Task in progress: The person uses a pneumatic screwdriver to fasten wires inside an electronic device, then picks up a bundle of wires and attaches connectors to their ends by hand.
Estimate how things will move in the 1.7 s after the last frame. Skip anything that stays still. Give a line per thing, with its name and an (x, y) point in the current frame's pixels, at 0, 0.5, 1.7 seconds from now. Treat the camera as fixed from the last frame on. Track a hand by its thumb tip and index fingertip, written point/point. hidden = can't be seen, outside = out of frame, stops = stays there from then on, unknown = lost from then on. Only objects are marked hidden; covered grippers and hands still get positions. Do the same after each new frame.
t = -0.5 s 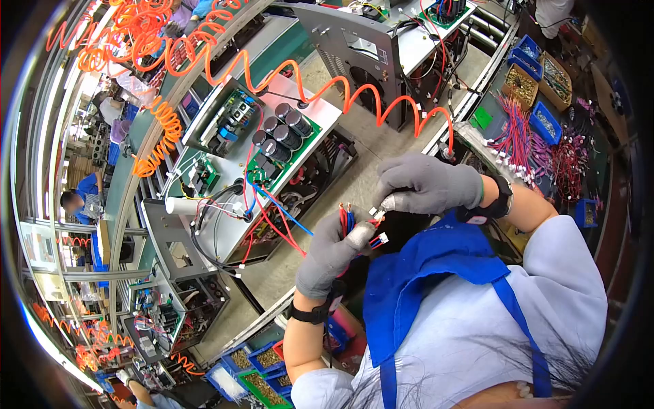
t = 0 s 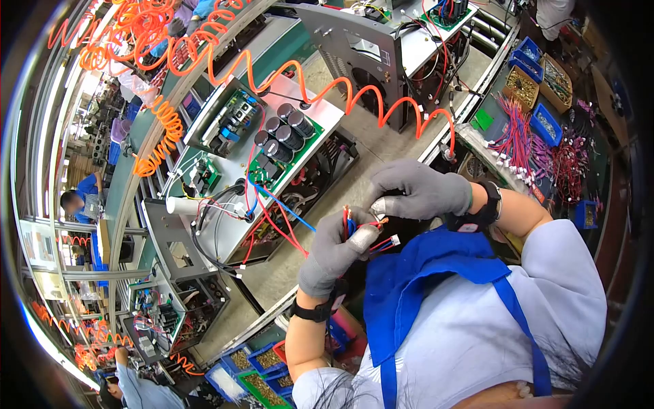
red and blue wire bundle with white connectors: (356, 229) (354, 222) (339, 225)
left hand: (373, 228)/(372, 228) (369, 211)/(365, 209) (358, 217)/(355, 219)

